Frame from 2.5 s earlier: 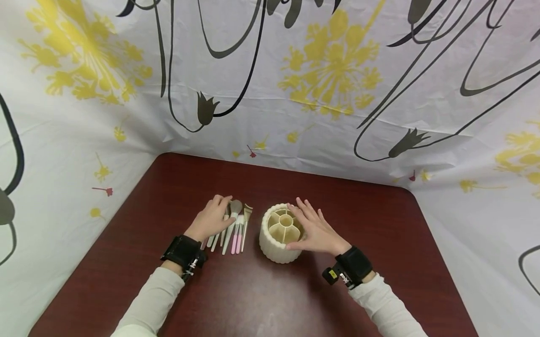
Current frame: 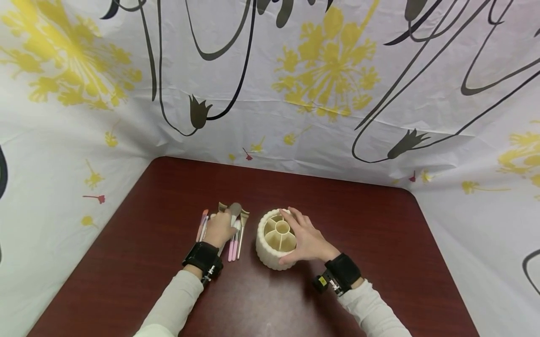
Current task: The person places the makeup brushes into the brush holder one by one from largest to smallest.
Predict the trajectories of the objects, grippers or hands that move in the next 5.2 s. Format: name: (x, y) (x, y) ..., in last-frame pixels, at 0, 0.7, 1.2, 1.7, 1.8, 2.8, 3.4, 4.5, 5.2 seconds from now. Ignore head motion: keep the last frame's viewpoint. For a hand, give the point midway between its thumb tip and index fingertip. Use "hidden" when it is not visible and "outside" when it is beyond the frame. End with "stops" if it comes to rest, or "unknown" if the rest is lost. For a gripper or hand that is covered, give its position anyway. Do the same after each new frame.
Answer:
large fluffy powder brush: (232, 223) (233, 214) (237, 207) (243, 202) (246, 201) (265, 200) (268, 206) (268, 214) (269, 218)
left hand: (235, 223) (236, 217) (241, 208) (246, 203) (247, 202) (265, 200) (267, 206) (267, 215) (267, 221)

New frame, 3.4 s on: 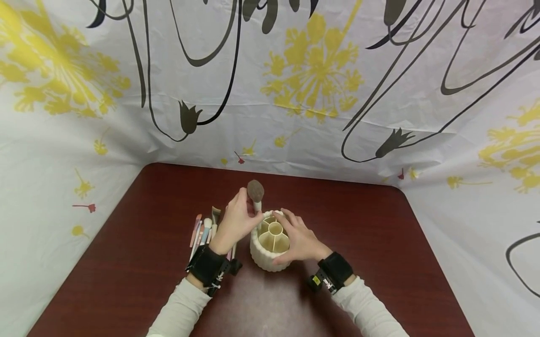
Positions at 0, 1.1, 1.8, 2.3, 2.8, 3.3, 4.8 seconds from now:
large fluffy powder brush: (258, 207) (257, 215) (259, 218) (260, 223) (254, 227) (257, 217) (257, 217)
left hand: (258, 207) (259, 216) (259, 223) (263, 223) (262, 224) (253, 229) (225, 230)

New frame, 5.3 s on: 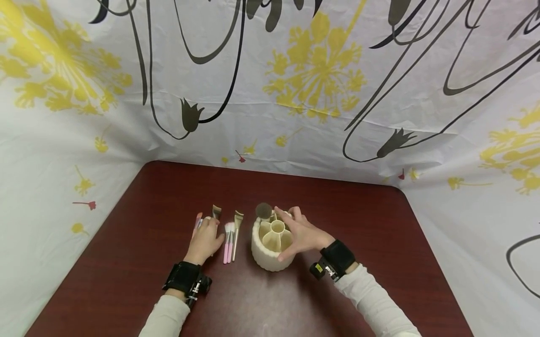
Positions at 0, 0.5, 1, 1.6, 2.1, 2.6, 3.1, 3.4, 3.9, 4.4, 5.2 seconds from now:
wide flat dark bronze brush: (216, 215) (216, 215) (216, 215) (218, 216) (222, 220) (227, 217) (237, 209) (242, 207) (246, 205) (250, 205) (257, 206)
left hand: (222, 230) (220, 230) (219, 230) (219, 229) (223, 227) (229, 220) (240, 211) (244, 209) (248, 207) (252, 206) (258, 206)

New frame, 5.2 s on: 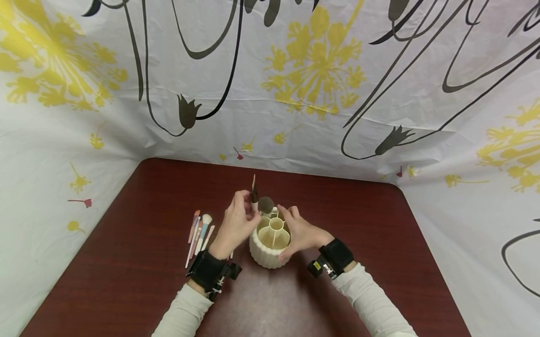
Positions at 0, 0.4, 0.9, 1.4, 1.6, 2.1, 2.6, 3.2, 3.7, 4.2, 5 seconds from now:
wide flat dark bronze brush: (255, 205) (257, 206) (258, 210) (257, 212) (258, 212) (257, 210) (257, 215) (264, 213) stops
left hand: (256, 204) (258, 206) (258, 209) (257, 213) (258, 213) (257, 214) (258, 217) (251, 218) (238, 220) (238, 224) (238, 229)

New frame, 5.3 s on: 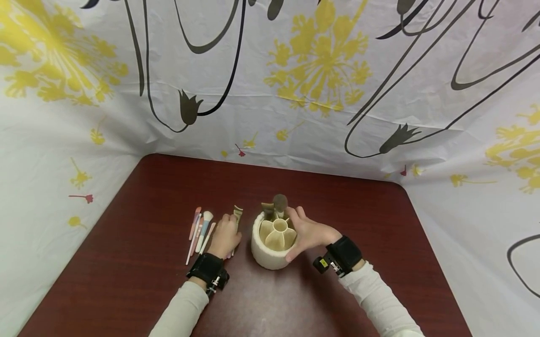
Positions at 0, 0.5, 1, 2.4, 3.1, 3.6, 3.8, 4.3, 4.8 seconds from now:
curved gold contour brush: (236, 224) (236, 221) (236, 221) (239, 218) (242, 215) (245, 213) (246, 212) (248, 210) (251, 209)
left hand: (240, 227) (240, 226) (239, 226) (241, 219) (245, 215) (246, 213) (247, 213) (249, 211) (251, 207)

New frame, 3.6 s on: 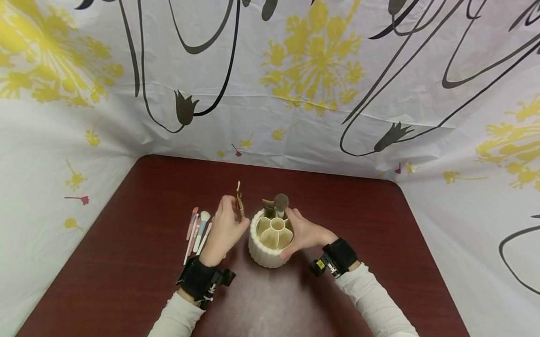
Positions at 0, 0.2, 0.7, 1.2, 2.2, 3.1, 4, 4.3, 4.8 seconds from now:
curved gold contour brush: (242, 212) (243, 211) (245, 209) (248, 207) (252, 207) (258, 210) (259, 212) (258, 212) (262, 221)
left hand: (243, 212) (243, 212) (245, 209) (248, 206) (252, 205) (258, 207) (259, 212) stops

